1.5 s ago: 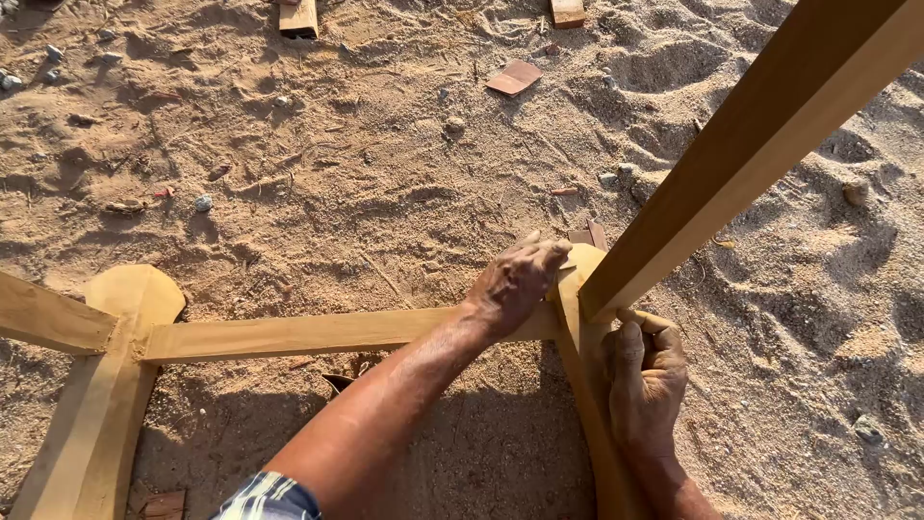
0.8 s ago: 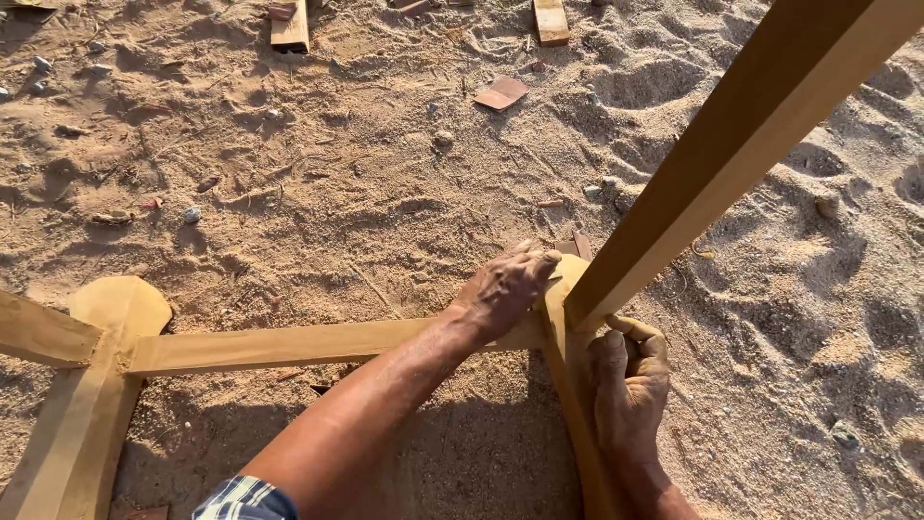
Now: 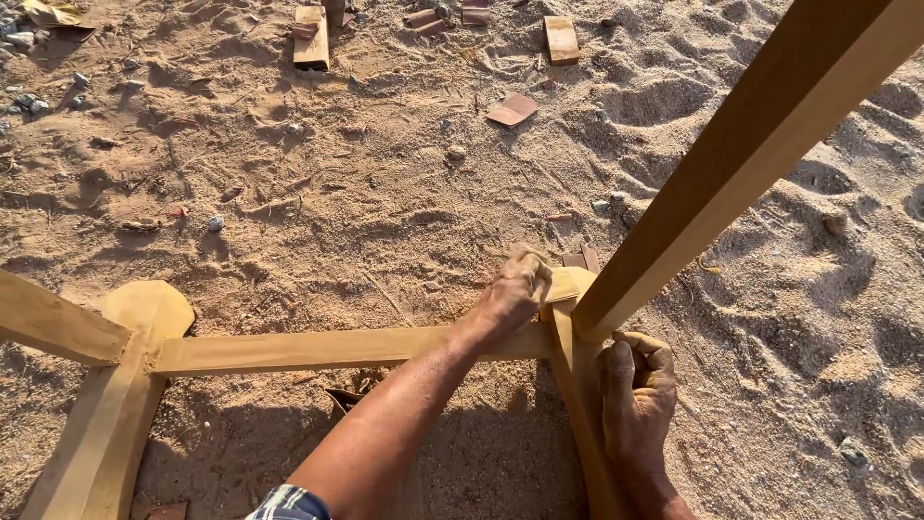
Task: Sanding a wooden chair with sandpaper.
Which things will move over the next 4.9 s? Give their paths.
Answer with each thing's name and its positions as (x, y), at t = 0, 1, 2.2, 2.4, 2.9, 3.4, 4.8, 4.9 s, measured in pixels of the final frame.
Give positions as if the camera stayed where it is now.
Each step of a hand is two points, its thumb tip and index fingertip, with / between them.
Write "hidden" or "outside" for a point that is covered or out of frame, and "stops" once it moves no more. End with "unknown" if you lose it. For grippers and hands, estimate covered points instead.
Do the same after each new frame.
folded piece of sandpaper: (554, 292) (568, 287) (566, 301) (574, 284) (564, 302) (568, 284) stops
left hand: (544, 277)/(545, 282) (553, 280)/(548, 280) (557, 317)/(553, 297) (560, 273)/(562, 283) (554, 324)/(552, 281) (545, 269)/(561, 263) (539, 272)/(552, 283) (538, 275)/(557, 284)
right hand: (620, 348)/(615, 340) (626, 345)/(620, 337) (632, 344)/(635, 334) stops

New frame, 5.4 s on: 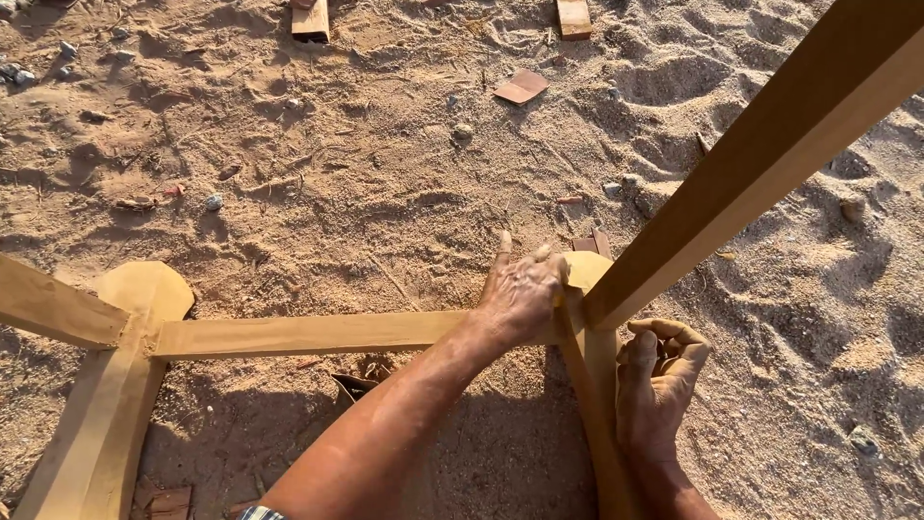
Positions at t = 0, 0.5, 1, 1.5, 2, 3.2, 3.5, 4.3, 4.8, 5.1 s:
folded piece of sandpaper: (567, 290) (578, 265) (573, 276) (574, 278) (582, 267) (568, 282) (564, 277) (449, 254) stops
left hand: (551, 301)/(555, 275) (537, 265)/(569, 231) (557, 277)/(561, 262) (544, 259)/(556, 267) (559, 269)/(573, 231) (565, 287)/(559, 255) (537, 263)/(546, 269) (431, 272)/(436, 249) stops
right hand: (642, 334)/(651, 328) (635, 333)/(650, 328) (636, 329)/(651, 325) (631, 333)/(647, 329) (632, 334)/(647, 330) (624, 332)/(642, 327) (626, 334)/(642, 331) (586, 317)/(557, 261) (594, 297)/(577, 263) (626, 324)/(621, 320)

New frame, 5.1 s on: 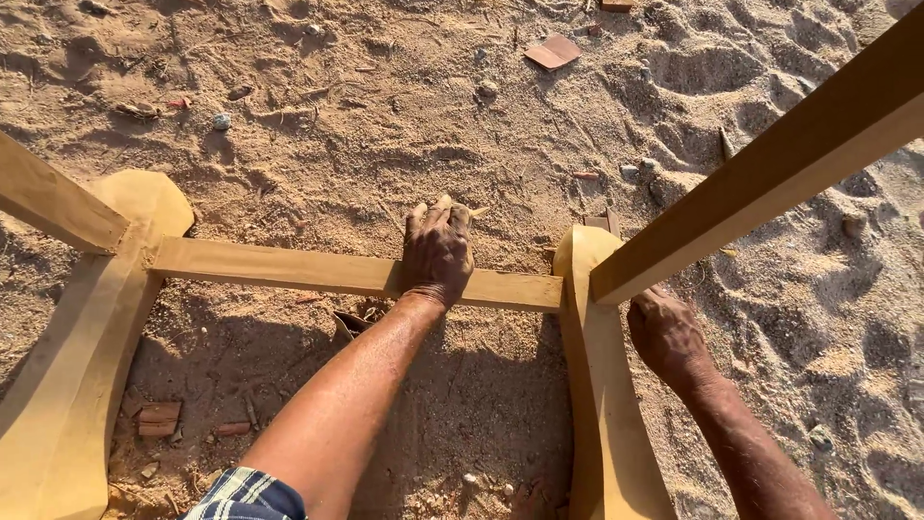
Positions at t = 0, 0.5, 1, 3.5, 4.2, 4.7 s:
folded piece of sandpaper: (476, 212) (477, 211) (478, 212) outside (315, 428) (290, 329)
left hand: (457, 222)/(460, 206) (464, 237)/(460, 205) (461, 235)/(457, 205) outside unknown
right hand: (634, 301)/(628, 298) (529, 349)/(535, 295) (526, 344)/(544, 291) outside/(558, 487) (352, 437)/(343, 427) (301, 342)/(301, 324)

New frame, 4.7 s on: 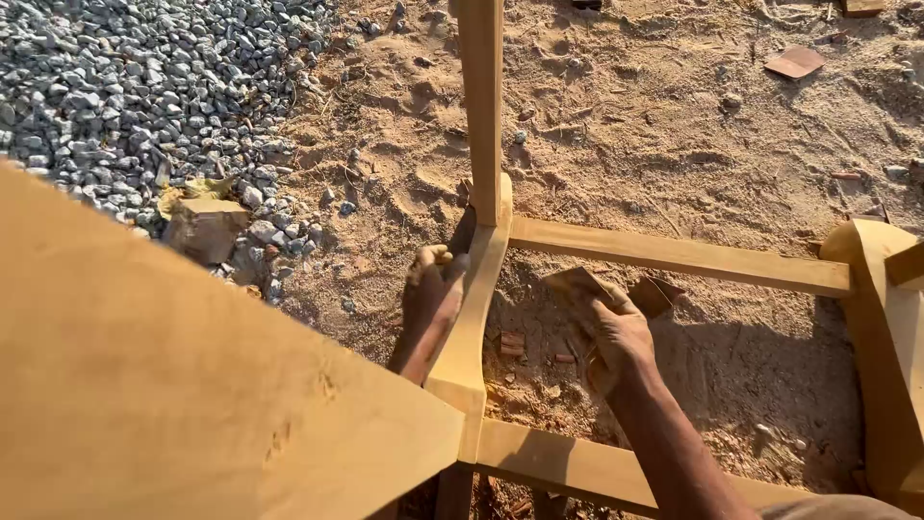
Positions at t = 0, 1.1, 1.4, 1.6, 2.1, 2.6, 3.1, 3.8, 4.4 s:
folded piece of sandpaper: (573, 287) (526, 216) (524, 210) (522, 205) (523, 205) (520, 222) (526, 196) (525, 203) (521, 208)
left hand: (463, 258)/(453, 260) (489, 280)/(460, 258) (470, 284)/(459, 256) (473, 283)/(457, 257) (475, 279)/(454, 253) (485, 275)/(456, 256) stops
right hand: (583, 297)/(580, 285) (510, 215)/(551, 209) (517, 209)/(526, 214) (520, 207)/(528, 205) (524, 204)/(526, 209) (519, 218)/(525, 228) (521, 203)/(535, 203) (526, 217)/(529, 215) (514, 217)/(521, 222)

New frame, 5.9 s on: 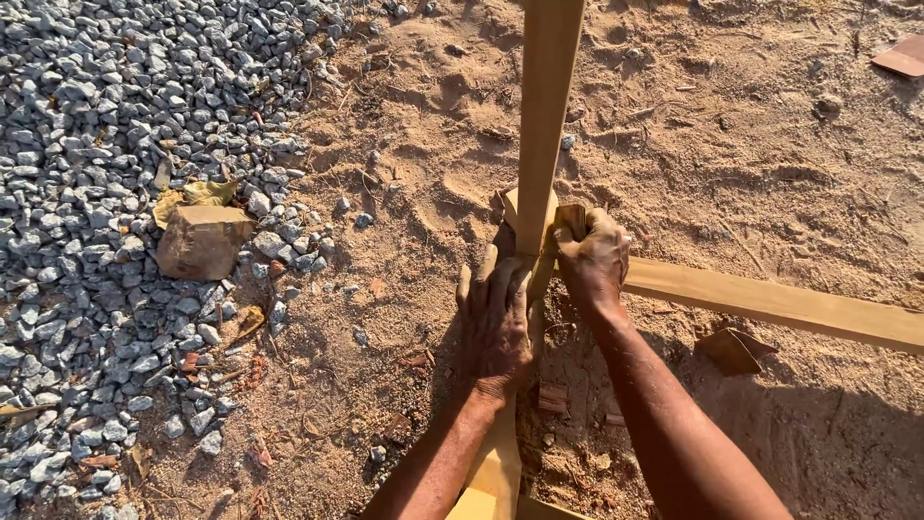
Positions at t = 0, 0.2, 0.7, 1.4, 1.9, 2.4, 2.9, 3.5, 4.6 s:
folded piece of sandpaper: (569, 221) (564, 246) (562, 222) (560, 209) (554, 254) (558, 205) (546, 260) (552, 213) (558, 216)
left hand: (517, 300)/(527, 261) (526, 305)/(524, 260) (525, 306)/(531, 262) (522, 285)/(504, 258) (516, 287)/(499, 258) (518, 289)/(498, 258) (515, 286)/(497, 257) (514, 293)/(494, 261) (508, 291)/(492, 264)
right hand: (561, 229)/(571, 231) (560, 247)/(567, 251) (562, 235)/(567, 229) (551, 225)/(562, 234) (548, 242)/(564, 261) (555, 226)/(568, 233) (549, 253)/(551, 261) (560, 228)/(558, 229) (550, 228)/(554, 235)

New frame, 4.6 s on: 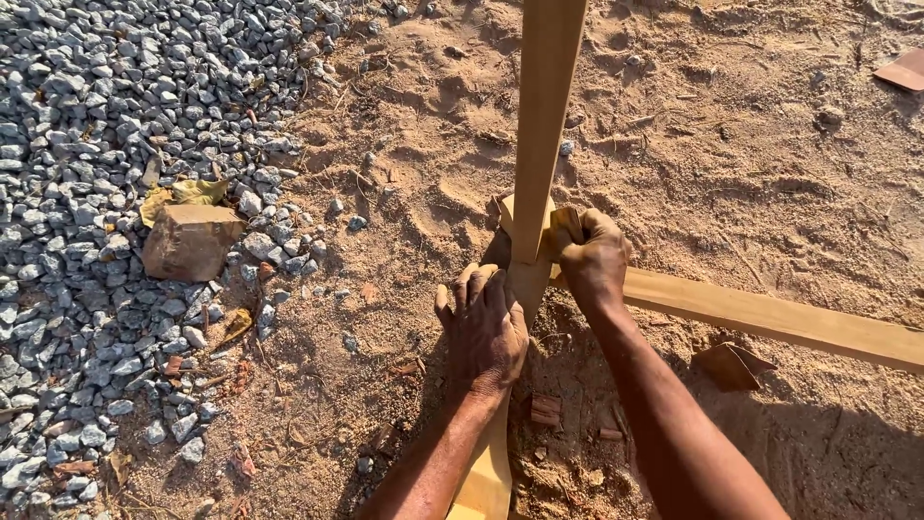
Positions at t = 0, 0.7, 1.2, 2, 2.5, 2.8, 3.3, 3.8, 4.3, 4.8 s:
folded piece of sandpaper: (564, 225) (569, 221) (558, 264) (560, 238) (576, 356) (651, 442) (648, 433) (637, 400) (613, 347) (555, 265)
left hand: (512, 300)/(497, 272) (513, 298)/(497, 273) (513, 299)/(499, 271) (510, 302)/(497, 274) (508, 297)/(501, 275) (539, 314)/(536, 285) (522, 319)/(533, 290) (541, 345)/(556, 292) (531, 330)/(495, 275) (524, 318)/(493, 274)
right hand: (556, 237)/(560, 244) (563, 234)/(568, 243) (560, 256)/(568, 269) (557, 233)/(566, 252) (587, 359)/(586, 351) (641, 433)/(640, 425) (647, 429)/(651, 410) (639, 420)/(638, 387) (609, 352)/(607, 339) (560, 284)/(560, 266)

